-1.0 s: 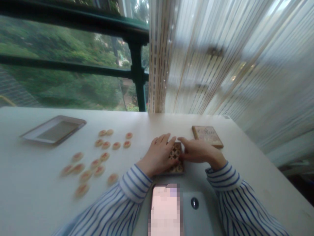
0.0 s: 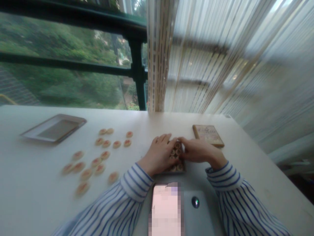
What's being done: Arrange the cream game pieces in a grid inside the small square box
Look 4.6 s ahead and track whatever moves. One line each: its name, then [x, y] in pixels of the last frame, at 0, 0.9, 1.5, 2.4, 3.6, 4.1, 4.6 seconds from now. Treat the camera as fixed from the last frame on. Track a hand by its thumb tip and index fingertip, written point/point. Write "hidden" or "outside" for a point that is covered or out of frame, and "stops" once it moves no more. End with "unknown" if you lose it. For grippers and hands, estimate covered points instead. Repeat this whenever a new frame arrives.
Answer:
left hand: [178, 161]/[178, 140] [177, 161]/[179, 140] [157, 139]/[157, 140] [158, 140]/[159, 145] [97, 144]/[102, 138] [74, 157]/[81, 151] [65, 169]/[72, 162]

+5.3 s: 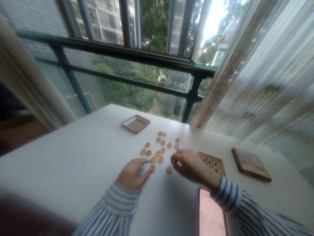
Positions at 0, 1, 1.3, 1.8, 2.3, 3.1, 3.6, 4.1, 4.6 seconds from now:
round cream game piece with red character: [153, 168] [153, 167] [153, 167] [155, 168] [163, 167] [185, 168] [198, 169] [209, 169] [218, 167]
left hand: [151, 169]/[149, 162] [153, 170]/[152, 165] [153, 170]/[152, 165] [152, 171]/[153, 164] [160, 170]/[161, 163] [181, 171]/[182, 164] [195, 173]/[195, 165] [204, 172]/[205, 165] [215, 170]/[214, 162]
right hand: [175, 162]/[174, 165] [155, 169]/[158, 170] [155, 169]/[157, 170] [158, 171]/[157, 168] [167, 170]/[165, 168] [189, 174]/[186, 170] [202, 174]/[197, 170] [212, 175]/[206, 170] [222, 173]/[216, 165]

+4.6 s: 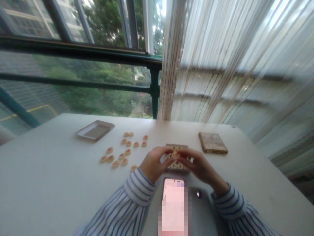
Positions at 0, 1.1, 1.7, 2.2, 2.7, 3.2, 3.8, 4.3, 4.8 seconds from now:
round cream game piece with red character: [175, 156] [179, 158] [180, 159] [178, 158] [179, 159] [186, 157] [187, 164] stops
left hand: [174, 159]/[173, 153] [176, 162]/[177, 156] [179, 162]/[180, 159] [178, 159]/[178, 157] [176, 159]/[177, 158] [165, 155]/[163, 152] [165, 158]/[164, 155] stops
right hand: [179, 161]/[175, 155] [183, 162]/[179, 156] [182, 161]/[180, 159] [182, 164]/[178, 156] [182, 165]/[179, 157] [189, 162]/[186, 154] [189, 167]/[186, 162] stops

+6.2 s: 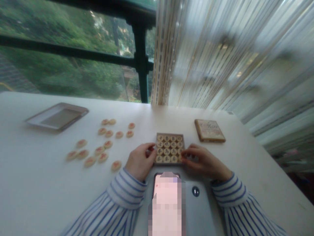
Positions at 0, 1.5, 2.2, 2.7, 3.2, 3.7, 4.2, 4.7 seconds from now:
left hand: [157, 150]/[156, 146] [157, 150]/[156, 145] [156, 151]/[156, 146] [156, 150]/[156, 146] [156, 148]/[155, 144] [150, 151]/[151, 148] [118, 148]/[120, 144] [101, 158]/[103, 151]
right hand: [184, 161]/[180, 157] [190, 149]/[186, 144] [187, 150]/[181, 144] [187, 149]/[183, 142] [189, 146]/[186, 141] [190, 143]/[187, 140] [172, 146]/[170, 146] [141, 148]/[143, 150]

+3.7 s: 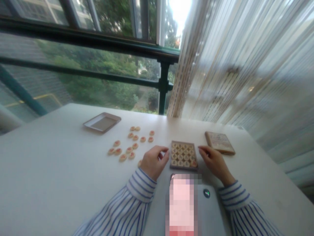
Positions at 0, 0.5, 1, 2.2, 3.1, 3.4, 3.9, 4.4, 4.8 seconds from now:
round cream game piece with red character: [132, 156] [132, 156] [132, 156] [132, 157] [135, 155] [138, 154] [146, 154] [157, 153] [164, 152]
left hand: [169, 153]/[168, 151] [146, 148]/[146, 145] [132, 155]/[133, 150] [132, 157]/[133, 152] [135, 157]/[135, 149] [138, 157]/[138, 149] [145, 156]/[146, 149] [157, 156]/[158, 148] [163, 155]/[165, 147]
right hand: [201, 151]/[198, 149] [186, 151]/[184, 151] [162, 150]/[162, 152] [148, 156]/[147, 155] [152, 155]/[150, 153] [155, 154]/[153, 152] [165, 154]/[162, 151] [175, 155]/[172, 154] [182, 152]/[178, 151]

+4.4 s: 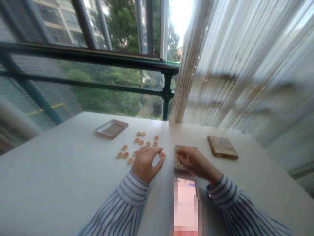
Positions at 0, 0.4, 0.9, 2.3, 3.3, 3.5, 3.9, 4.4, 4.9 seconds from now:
round cream game piece with red character: [162, 155] [168, 155] [175, 154] [186, 158] [187, 161] [187, 160] [188, 159] [187, 159] [192, 162]
left hand: [161, 158]/[163, 151] [168, 158]/[169, 150] [175, 158]/[176, 150] [185, 164]/[186, 155] [187, 167]/[188, 162] [186, 166]/[186, 160] [184, 164]/[186, 158] [185, 162]/[186, 159] [179, 158]/[179, 155]
right hand: [179, 158]/[176, 157] [185, 155]/[182, 154] [191, 154]/[188, 152] [189, 161]/[186, 157] [190, 161]/[188, 163] [190, 163]/[187, 159] [191, 165]/[187, 157] [189, 167]/[187, 160] [193, 167]/[191, 160]

